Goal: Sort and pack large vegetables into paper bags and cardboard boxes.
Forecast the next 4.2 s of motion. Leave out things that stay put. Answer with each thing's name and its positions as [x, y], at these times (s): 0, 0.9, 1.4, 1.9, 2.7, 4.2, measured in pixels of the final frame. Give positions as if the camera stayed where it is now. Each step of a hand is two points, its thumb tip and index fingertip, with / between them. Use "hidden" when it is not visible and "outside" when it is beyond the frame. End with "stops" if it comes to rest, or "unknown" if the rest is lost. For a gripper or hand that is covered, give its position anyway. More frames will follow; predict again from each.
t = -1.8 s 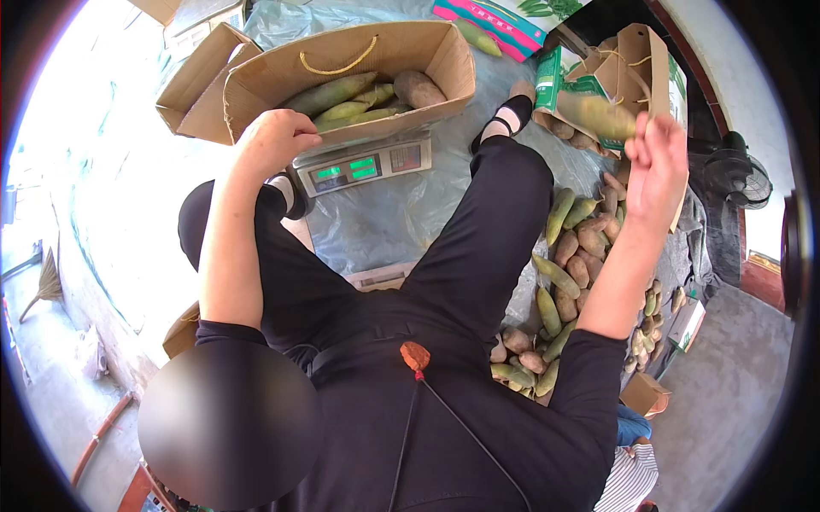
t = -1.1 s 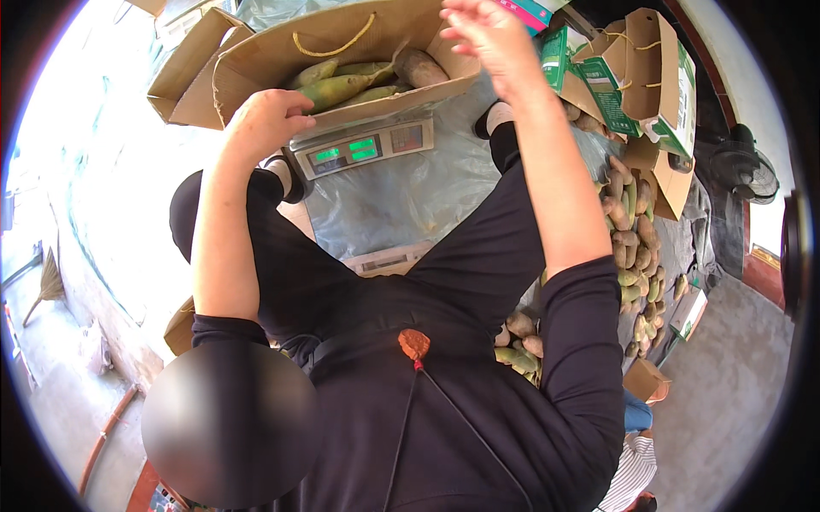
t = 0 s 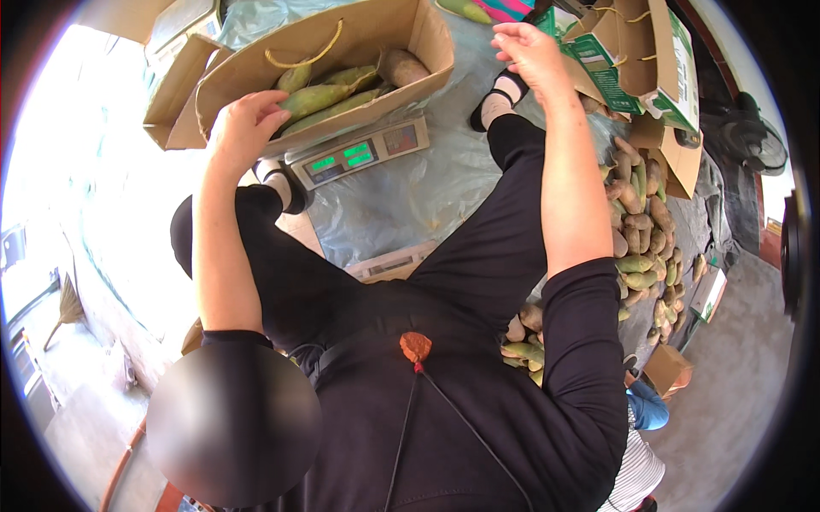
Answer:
cardboard carry box with yellow handles: [327, 74] [316, 77] [310, 74] [209, 124] [184, 282] [172, 289]
left hand: [282, 116]/[281, 99] [211, 120]/[201, 129] [224, 125]/[220, 132] [182, 177]/[184, 178] [173, 312]/[176, 311] [350, 113]/[353, 100]
right hand: [497, 36]/[496, 29] [431, 50]/[457, 55] [445, 40]/[461, 38] [305, 22]/[322, 17] [193, 212]/[203, 201] [620, 95]/[632, 89]

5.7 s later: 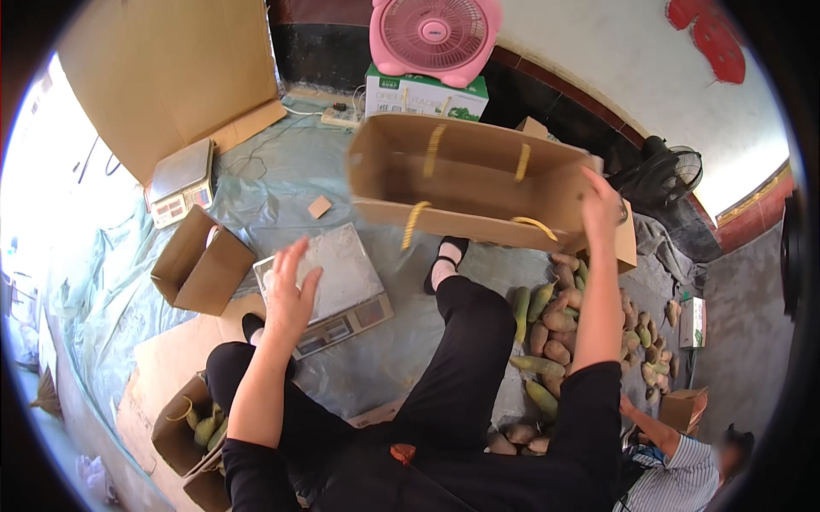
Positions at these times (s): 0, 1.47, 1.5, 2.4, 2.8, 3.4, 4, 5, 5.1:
cardboard carry box with yellow handles: [474, 179] [364, 267] [368, 267] [358, 266] [364, 258] [346, 255] [320, 270] [359, 277] [359, 276]
green radish: [538, 366] [538, 366] [538, 366] [538, 366] [537, 364] [508, 269] [312, 275] hidden hidden
left hand: [316, 272]/[305, 241] [294, 302]/[297, 288] [294, 302]/[297, 288] [286, 299]/[287, 289] [292, 302]/[294, 291] [298, 305]/[306, 292] [296, 312]/[301, 304] [287, 307]/[292, 300] [287, 305]/[292, 297]
right hand: [593, 192]/[585, 168] [499, 361]/[497, 359] [495, 368]/[493, 366] [477, 362]/[477, 363] [508, 357]/[510, 355] [558, 269]/[557, 260] [280, 227]/[276, 221] [470, 389]/[474, 384] [460, 407]/[466, 399]

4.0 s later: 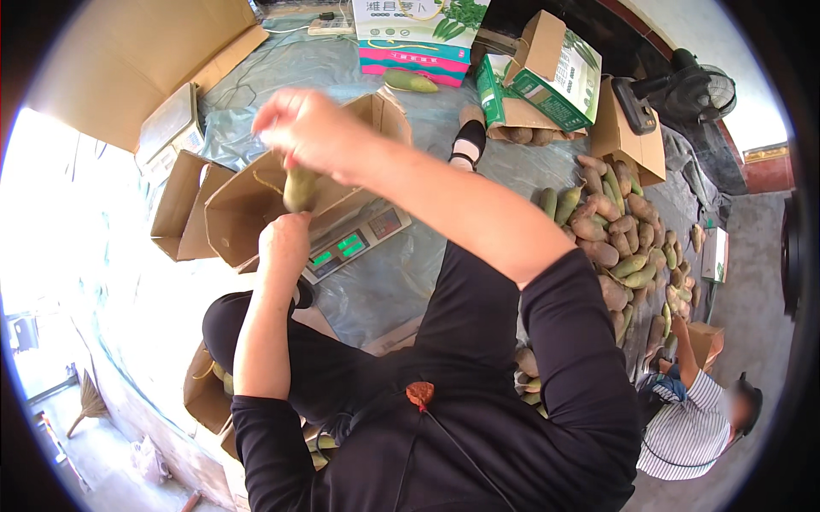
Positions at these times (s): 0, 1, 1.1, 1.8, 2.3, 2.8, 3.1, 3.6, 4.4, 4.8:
cardboard carry box with yellow handles: [307, 179] [320, 179] [322, 179] [321, 172] [315, 178] [310, 177] [320, 173] [330, 181] [315, 182] [324, 174]
green radish: [300, 187] hidden hidden hidden [344, 200] stops
stubby brown radish: [480, 331] [480, 331] [480, 331] [502, 260] [525, 152] [328, 161] hidden hidden hidden hidden
left hand: [300, 232]/[306, 223] [290, 229]/[295, 220] [290, 226]/[295, 217] [295, 233]/[302, 223] [304, 237]/[307, 229] [298, 233]/[305, 229] [306, 233]/[305, 230] [302, 229]/[304, 220] [286, 226]/[289, 213] [292, 232]/[295, 217]
right hand: [260, 139]/[255, 134] [497, 301]/[501, 295] [487, 320]/[493, 311] [472, 329]/[483, 309] [518, 171]/[546, 135] [348, 172]/[326, 145] [359, 178]/[348, 163] [528, 174]/[531, 156] [486, 376]/[503, 358] [484, 374]/[497, 365]

